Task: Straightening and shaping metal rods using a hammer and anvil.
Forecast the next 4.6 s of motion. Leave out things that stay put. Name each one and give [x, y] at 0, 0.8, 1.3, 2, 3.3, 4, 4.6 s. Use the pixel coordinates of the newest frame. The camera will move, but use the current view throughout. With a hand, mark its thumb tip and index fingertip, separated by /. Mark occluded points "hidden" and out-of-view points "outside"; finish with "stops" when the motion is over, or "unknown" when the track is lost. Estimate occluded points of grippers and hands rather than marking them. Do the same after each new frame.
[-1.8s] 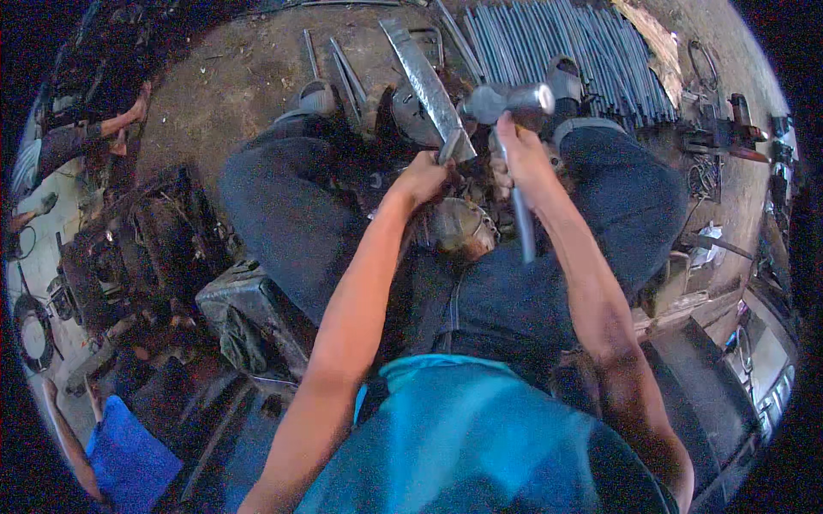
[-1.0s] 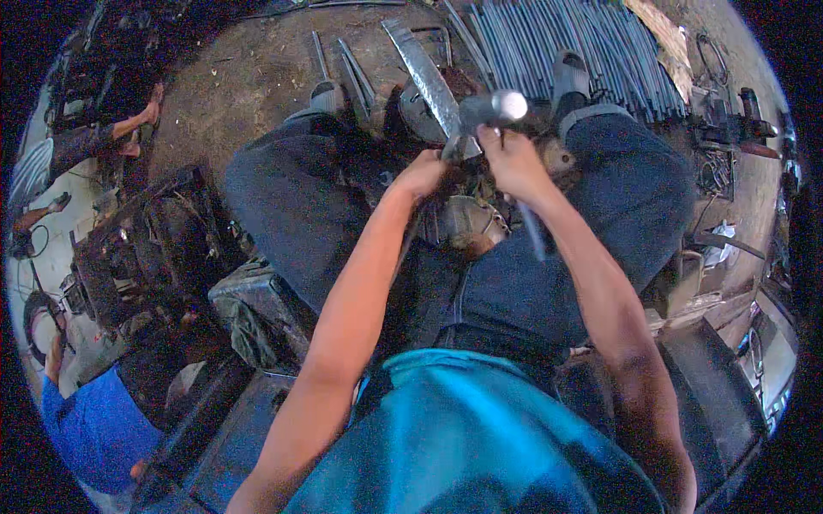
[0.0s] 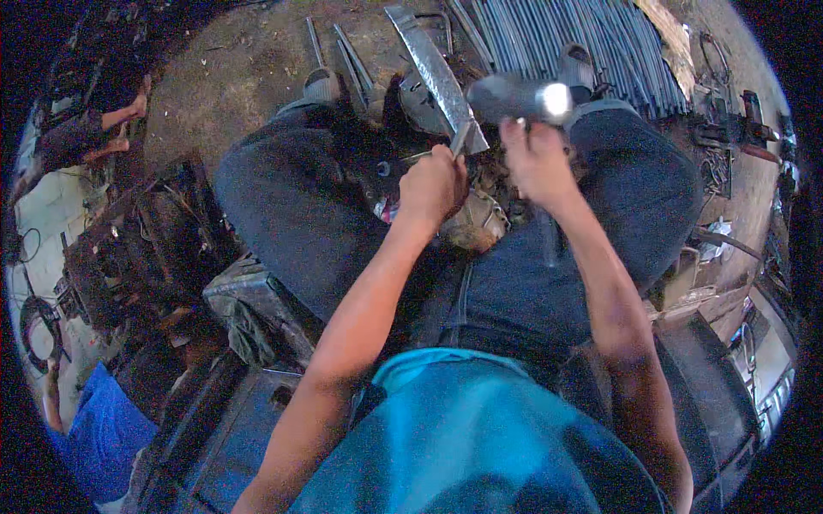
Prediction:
steel ball-peen hammer: [517, 111] [524, 92] [525, 97] [564, 87] [506, 116] [534, 99] [557, 90]
left hand: [463, 164]/[444, 166] [460, 175]/[448, 169] [471, 178]/[457, 178] [470, 182]/[458, 175] [456, 158]/[444, 157] [453, 141]/[447, 160] [452, 135]/[446, 169]
right hand: [506, 123]/[510, 140] [519, 102]/[517, 132] [524, 103]/[517, 136] [537, 105]/[523, 127] [501, 122]/[505, 135] [532, 104]/[518, 134] [528, 107]/[512, 118]

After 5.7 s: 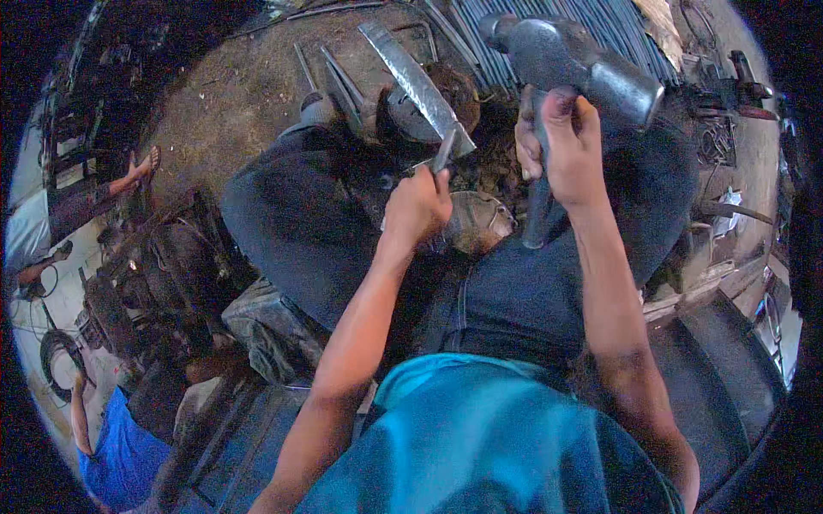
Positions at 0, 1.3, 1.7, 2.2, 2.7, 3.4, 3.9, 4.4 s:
steel ball-peen hammer: [556, 77] [490, 133] [540, 102] [465, 122] [453, 140] [458, 136] [478, 121] [515, 93]
round metal rod: [442, 154] [446, 158] [440, 151] [417, 139] [403, 304] [428, 259] [436, 148] [445, 153]
left hand: [449, 169]/[431, 184] [448, 157]/[443, 182] [442, 159]/[436, 187] [417, 161]/[424, 198] [399, 349]/[406, 331] [450, 285]/[421, 285] [449, 168]/[428, 185] [450, 167]/[435, 181]
right hand: [536, 92]/[517, 115] [495, 133]/[499, 134] [517, 118]/[499, 131] [460, 134]/[464, 150] [451, 147]/[462, 178] [463, 132]/[464, 167] [482, 122]/[479, 152] [506, 115]/[507, 129]

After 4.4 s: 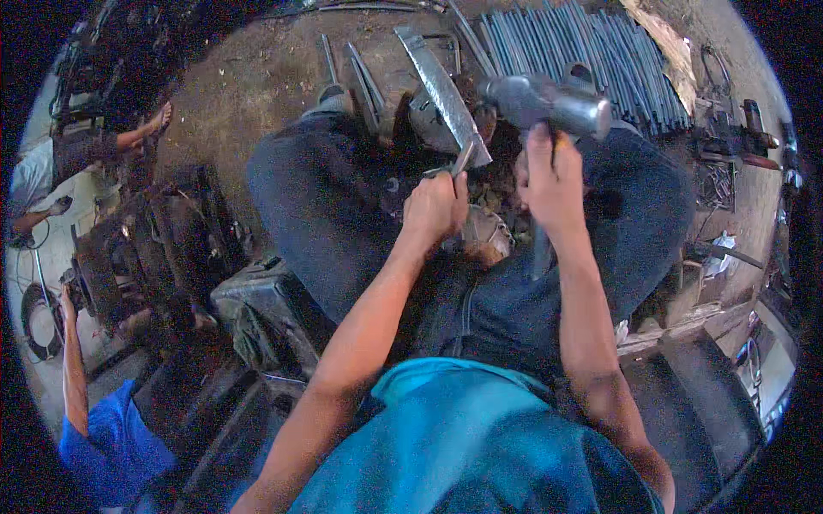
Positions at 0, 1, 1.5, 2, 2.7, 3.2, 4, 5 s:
steel ball-peen hammer: [539, 114] [517, 130] [520, 136] [510, 146] [511, 124] [512, 128] [568, 110] [580, 100]
right hand: [528, 134]/[525, 147] [513, 138]/[508, 156] [520, 143]/[515, 162] [514, 149]/[518, 160] [521, 134]/[513, 160] [516, 135]/[513, 160] [527, 139]/[524, 154] [562, 118]/[550, 145]

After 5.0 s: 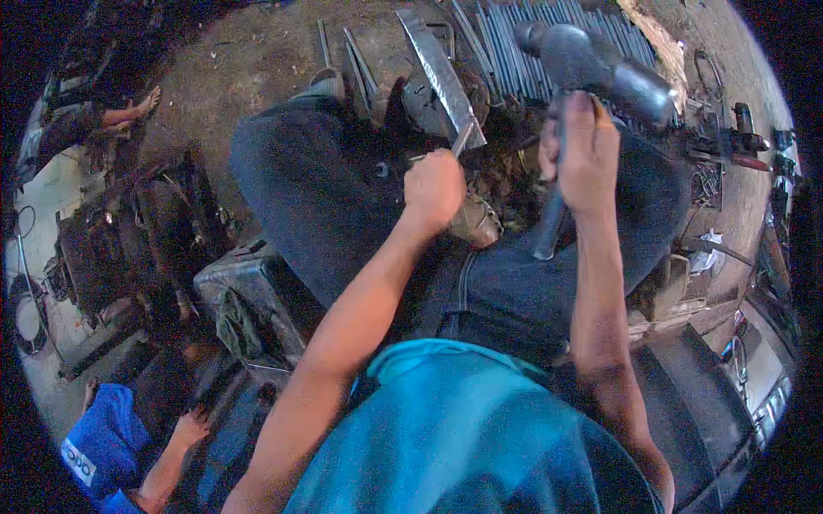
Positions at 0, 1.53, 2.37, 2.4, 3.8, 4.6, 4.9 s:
steel ball-peen hammer: [579, 80] [501, 116] [558, 72] [556, 83] [501, 131] [536, 85] [495, 127]
right hand: [562, 96]/[548, 122] [497, 129]/[498, 155] [531, 102]/[520, 120] [524, 112]/[516, 126] [501, 140]/[506, 159] [512, 111]/[515, 135] [494, 138]/[498, 147]

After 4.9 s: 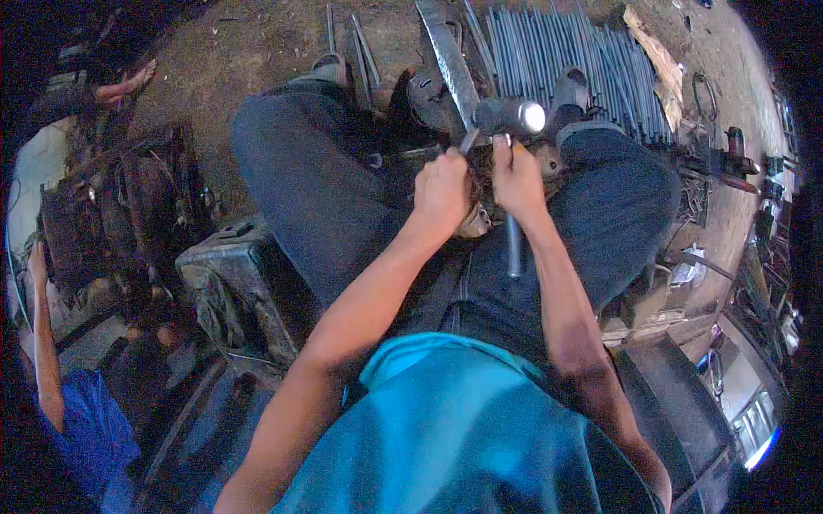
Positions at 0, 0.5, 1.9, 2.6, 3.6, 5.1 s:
steel ball-peen hammer: [502, 127] [527, 127] [513, 106] [560, 67] [492, 124] [501, 127]
round metal rod: [467, 141] [465, 142] [463, 146] [462, 147] [471, 152] [448, 130]
left hand: [457, 178]/[451, 169] [457, 173]/[452, 171] [451, 172]/[451, 157] [451, 179]/[446, 169] [461, 175]/[457, 163] [445, 153]/[434, 147]
right hand: [500, 137]/[501, 146] [513, 142]/[517, 152] [510, 116]/[502, 140] [551, 84]/[534, 116] [493, 133]/[494, 150] [495, 136]/[487, 157]

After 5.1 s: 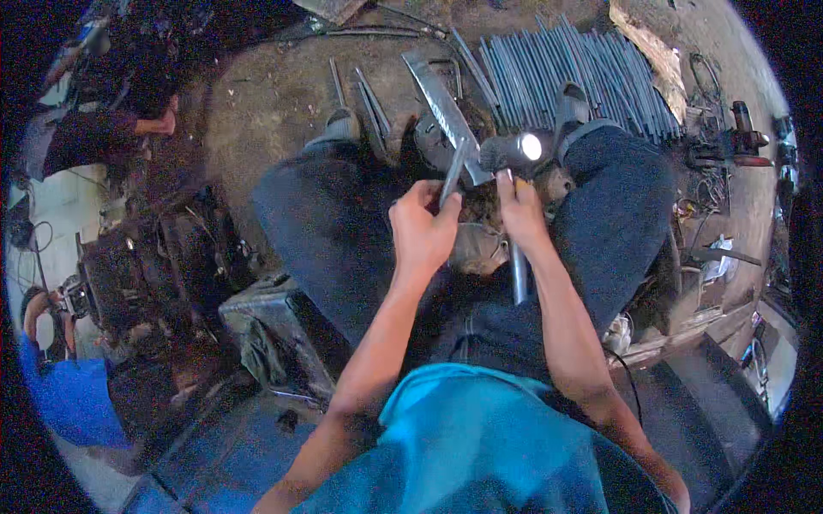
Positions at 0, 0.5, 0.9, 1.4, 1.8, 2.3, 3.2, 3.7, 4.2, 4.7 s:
steel ball-peen hammer: [505, 163] [497, 168] [478, 178] [475, 182] [486, 174] [496, 170] [536, 148] [526, 191] [518, 174] [508, 172]
round metal rod: [453, 177] [445, 241] [467, 229] [455, 219] [454, 198] [463, 206] [474, 190] [477, 190] [481, 196] [472, 186]
left hand: [451, 199]/[442, 194] [426, 269]/[448, 256] [467, 263]/[458, 243] [467, 255]/[433, 239] [465, 233]/[431, 219] [474, 223]/[439, 222] [477, 202]/[465, 202] [481, 197]/[478, 212] [489, 208]/[480, 214] [479, 213]/[473, 210]
right hand: [501, 174]/[497, 193] [491, 178]/[491, 184] [480, 186]/[481, 203] [472, 187]/[472, 212] [480, 183]/[480, 205] [489, 176]/[485, 194] [530, 169]/[527, 176] [516, 208]/[525, 220] [515, 196]/[534, 187] [503, 203]/[524, 195]

